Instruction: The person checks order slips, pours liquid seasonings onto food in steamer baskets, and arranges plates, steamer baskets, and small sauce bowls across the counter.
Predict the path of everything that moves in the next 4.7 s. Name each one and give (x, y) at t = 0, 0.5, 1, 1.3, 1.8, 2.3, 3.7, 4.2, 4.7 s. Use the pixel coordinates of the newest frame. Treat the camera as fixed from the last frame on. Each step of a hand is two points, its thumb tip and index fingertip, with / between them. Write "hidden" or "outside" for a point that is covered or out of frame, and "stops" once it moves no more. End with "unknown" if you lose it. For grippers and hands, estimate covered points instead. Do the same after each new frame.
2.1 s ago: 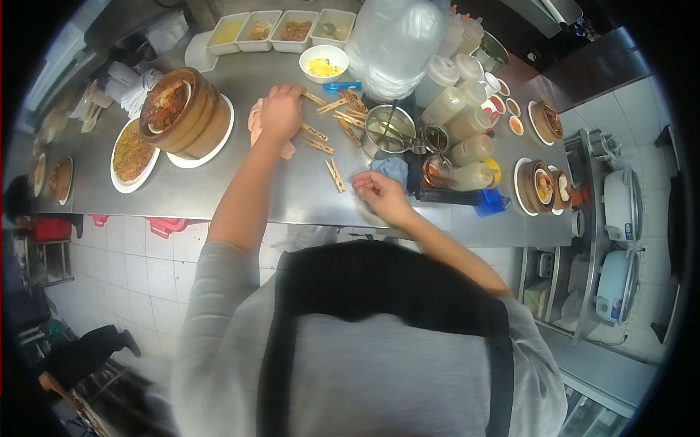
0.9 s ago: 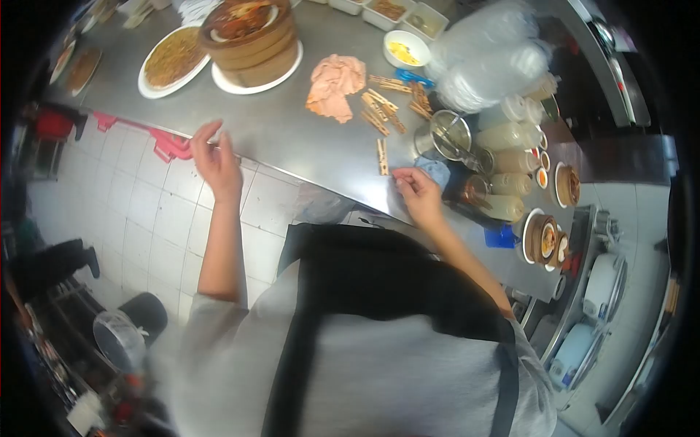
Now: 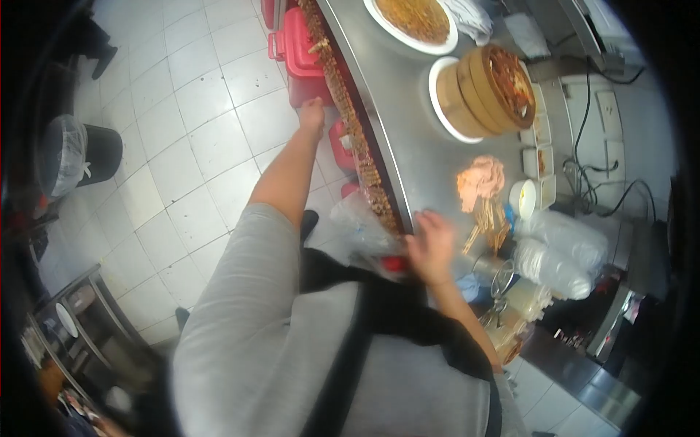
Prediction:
wooden clothespin: hidden hidden outside (291, 2) (374, 101) hidden hidden hidden hidden
left hand: (320, 100)/(319, 102) (290, 30)/(294, 33) (301, 3)/(303, 7) (277, 6)/(280, 7) (297, 108)/(292, 103) (526, 393)/(547, 373) (459, 273)/(449, 265) outside outside
right hand: (412, 239)/(421, 216) (370, 109)/(358, 85) (371, 106)/(358, 93) (377, 107)/(366, 90) (375, 125)/(368, 116) (534, 393)/(546, 387) (536, 413)/(539, 412) (535, 425)/(541, 422) (512, 318)/(519, 291)

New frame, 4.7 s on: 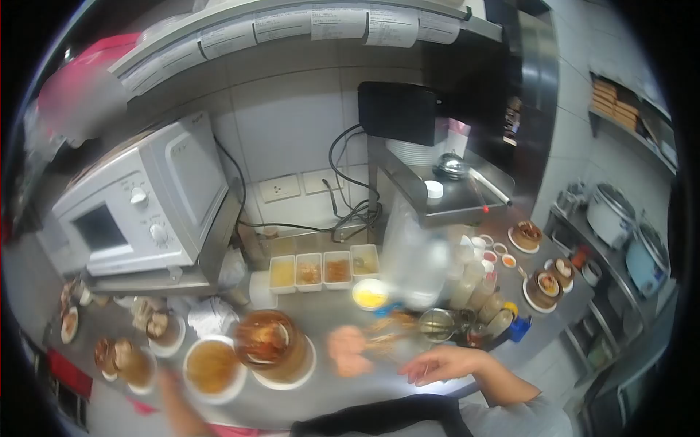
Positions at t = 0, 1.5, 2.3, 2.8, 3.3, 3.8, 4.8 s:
steamer basket of dumplings on a white plate: (163, 330) (152, 353) (404, 370) (413, 368) (400, 363) (408, 338) (515, 213)
left hand: (160, 363)/(163, 363) (144, 381)/(136, 372) (384, 404)/(365, 395) (391, 400)/(373, 389) (371, 393)/(356, 380) (377, 373)/(365, 352) (515, 229)/(503, 225)
right hand: (418, 385)/(401, 374) (481, 312)/(478, 307) (447, 312)/(439, 305) (432, 345)/(425, 345) (441, 321)/(432, 318) (457, 285)/(467, 265) (530, 235)/(525, 243)

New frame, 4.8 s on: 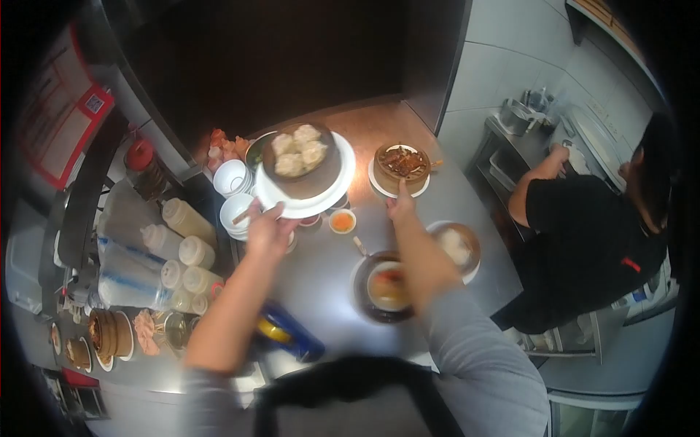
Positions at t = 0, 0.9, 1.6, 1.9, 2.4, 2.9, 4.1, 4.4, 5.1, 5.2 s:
steamer basket of dumplings on a white plate: (303, 164) (344, 140) (329, 141) stops
steamer basket of chicken feet on a white plate: (401, 168) (402, 133) (390, 134) (385, 134) (376, 135) stops
white paper order slip: hidden hidden hidden hidden hidden (94, 372) (69, 384) hidden hidden hidden
wooden clothespin: (435, 165) (425, 123) hidden hidden hidden hidden hidden hidden hidden hidden
left hand: (281, 205)/(266, 194) (338, 158)/(324, 156) (408, 215)/(388, 65) outside outside/(108, 433) (95, 368)/(93, 367) (70, 380)/(64, 377) (81, 397)/(76, 395) (90, 387)/(91, 388) (88, 383)/(89, 383)
right hand: (404, 177)/(402, 183) (413, 141)/(412, 148) (256, 13)/(260, 12) unknown

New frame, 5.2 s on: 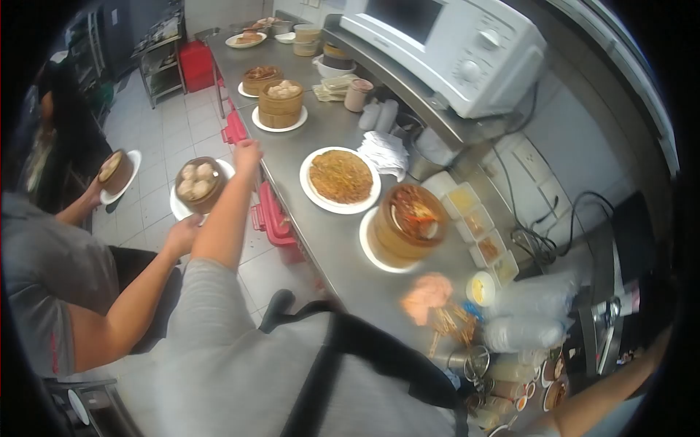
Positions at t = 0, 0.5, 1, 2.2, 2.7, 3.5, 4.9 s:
steamer basket of dumplings on a white plate: (200, 185) (200, 185) (200, 185) (290, 189) (380, 303) (426, 318) (442, 314)
squeeze bottle of pale seasoning: (523, 382) (523, 382) (523, 382) (523, 382) (523, 382) (525, 356) (540, 370)
left hand: (258, 139)/(255, 138) (273, 68)/(271, 68) (245, 147)/(245, 139) (269, 151)/(285, 151) (405, 308)/(410, 294) (451, 312)/(450, 300) (454, 283)/(457, 282)

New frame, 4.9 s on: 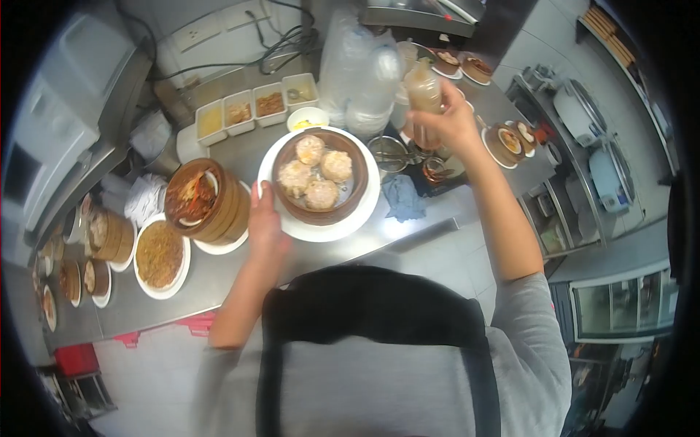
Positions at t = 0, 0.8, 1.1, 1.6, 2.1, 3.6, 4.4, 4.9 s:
steamer basket of dumplings on a white plate: (319, 179) (503, 149) (555, 172) (547, 173) (540, 168) (530, 147) stops
steamer basket with a bowl of broth on a white plate: (503, 144) (503, 144) (503, 144) (503, 146) (503, 141) (500, 118) stops
white paper order slip: hidden hidden hidden hidden hidden hidden (323, 204) (336, 218)
left hand: (263, 185)/(269, 175) (460, 126)/(458, 125) (523, 155)/(524, 157) (493, 154)/(485, 149) (493, 147)/(488, 142) (555, 169)/(554, 143) (279, 286)/(261, 268) (328, 249)/(323, 239)
right hand: (410, 117)/(419, 87) (538, 141)/(516, 136) (563, 181)/(557, 173) (552, 193)/(551, 191) (544, 187)/(544, 187) (582, 35)/(577, 28) (340, 209)/(326, 192) (348, 224)/(340, 211)

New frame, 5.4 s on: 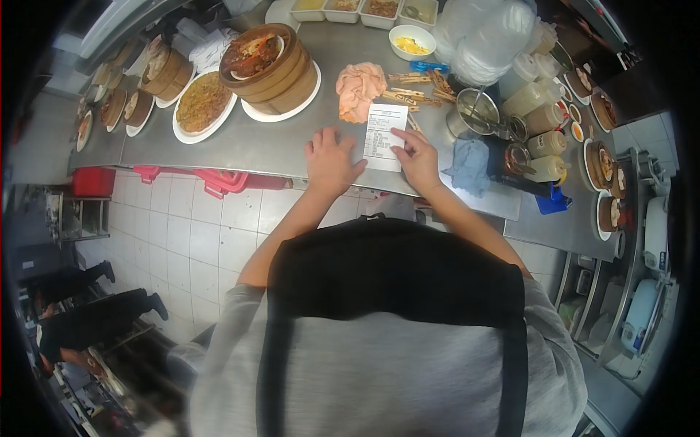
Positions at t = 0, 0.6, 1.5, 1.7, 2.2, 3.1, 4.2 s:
left hand: (355, 161)/(358, 146) (361, 167)/(360, 153) (298, 200)/(272, 176) (292, 199)/(263, 176) (262, 175)/(233, 149) (230, 161)/(205, 135) (234, 132)/(204, 102)

